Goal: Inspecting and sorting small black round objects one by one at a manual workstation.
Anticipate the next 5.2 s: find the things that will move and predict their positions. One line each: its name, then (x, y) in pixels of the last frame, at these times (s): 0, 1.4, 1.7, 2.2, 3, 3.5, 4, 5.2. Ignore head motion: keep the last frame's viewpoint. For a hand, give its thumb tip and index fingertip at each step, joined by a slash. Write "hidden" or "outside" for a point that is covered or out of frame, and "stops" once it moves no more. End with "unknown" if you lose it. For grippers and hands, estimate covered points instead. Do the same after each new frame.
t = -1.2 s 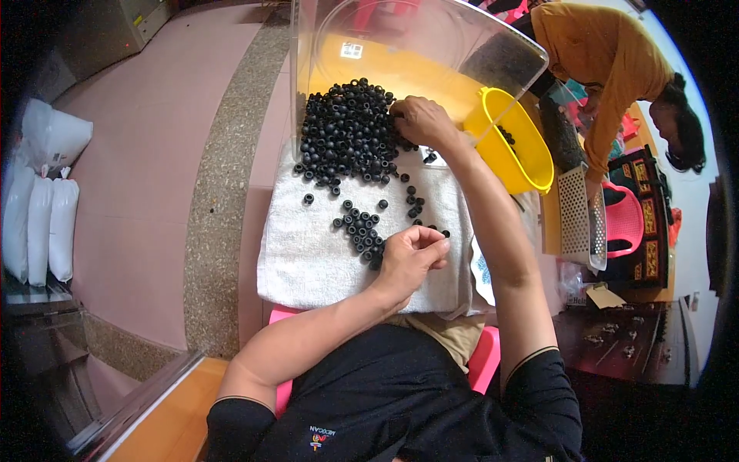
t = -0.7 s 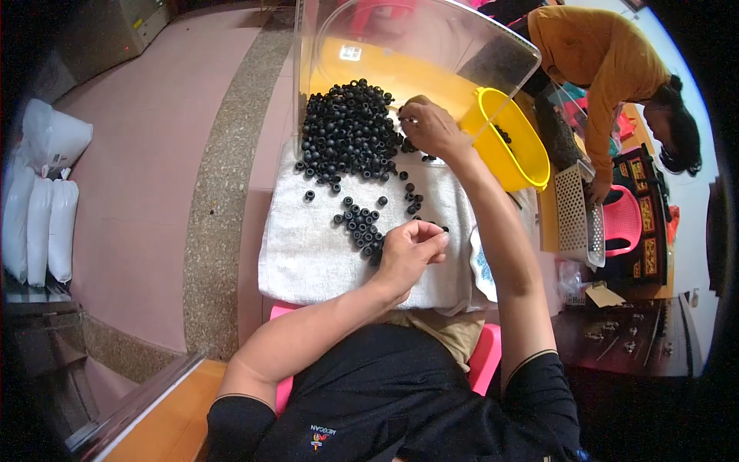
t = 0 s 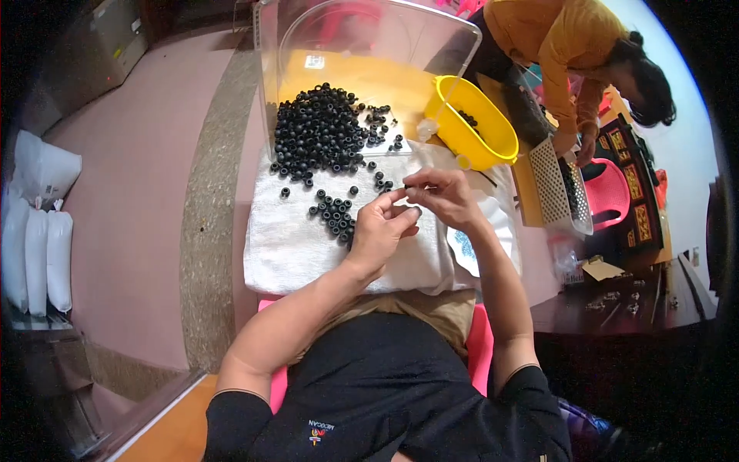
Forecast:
small black round bead: (408, 188) hidden hidden (434, 214) (437, 231) (437, 237) (434, 231) hidden
left hand: (417, 211)/(412, 191) (428, 230)/(424, 205) (427, 231)/(424, 206) (430, 226)/(422, 207) (437, 237)/(430, 223) (437, 241)/(428, 231) (434, 235)/(424, 229) (427, 232)/(418, 228)
right hand: (411, 193)/(407, 184) (422, 211)/(418, 206) (421, 213)/(419, 206) (441, 219)/(437, 216) (445, 235)/(439, 231) (442, 240)/(436, 236) (437, 235)/(434, 227) (430, 240)/(438, 228)

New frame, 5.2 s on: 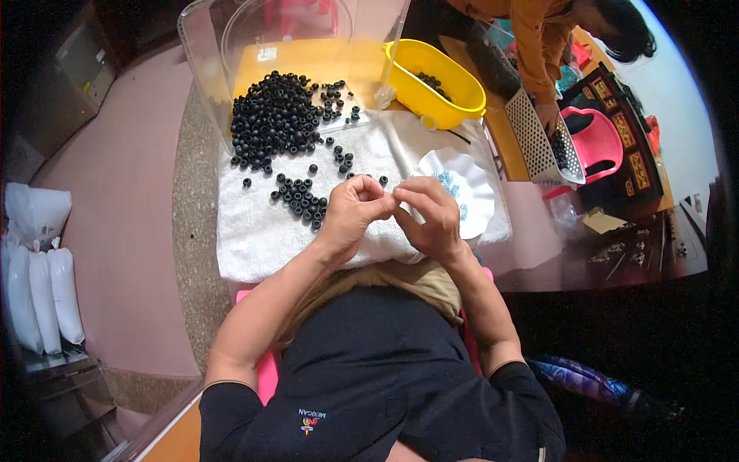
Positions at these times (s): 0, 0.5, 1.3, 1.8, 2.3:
right hand: (396, 206)/(399, 191) (399, 215)/(403, 189) (421, 185)/(426, 168) (459, 87)/(461, 79) (361, 103)/(358, 99)

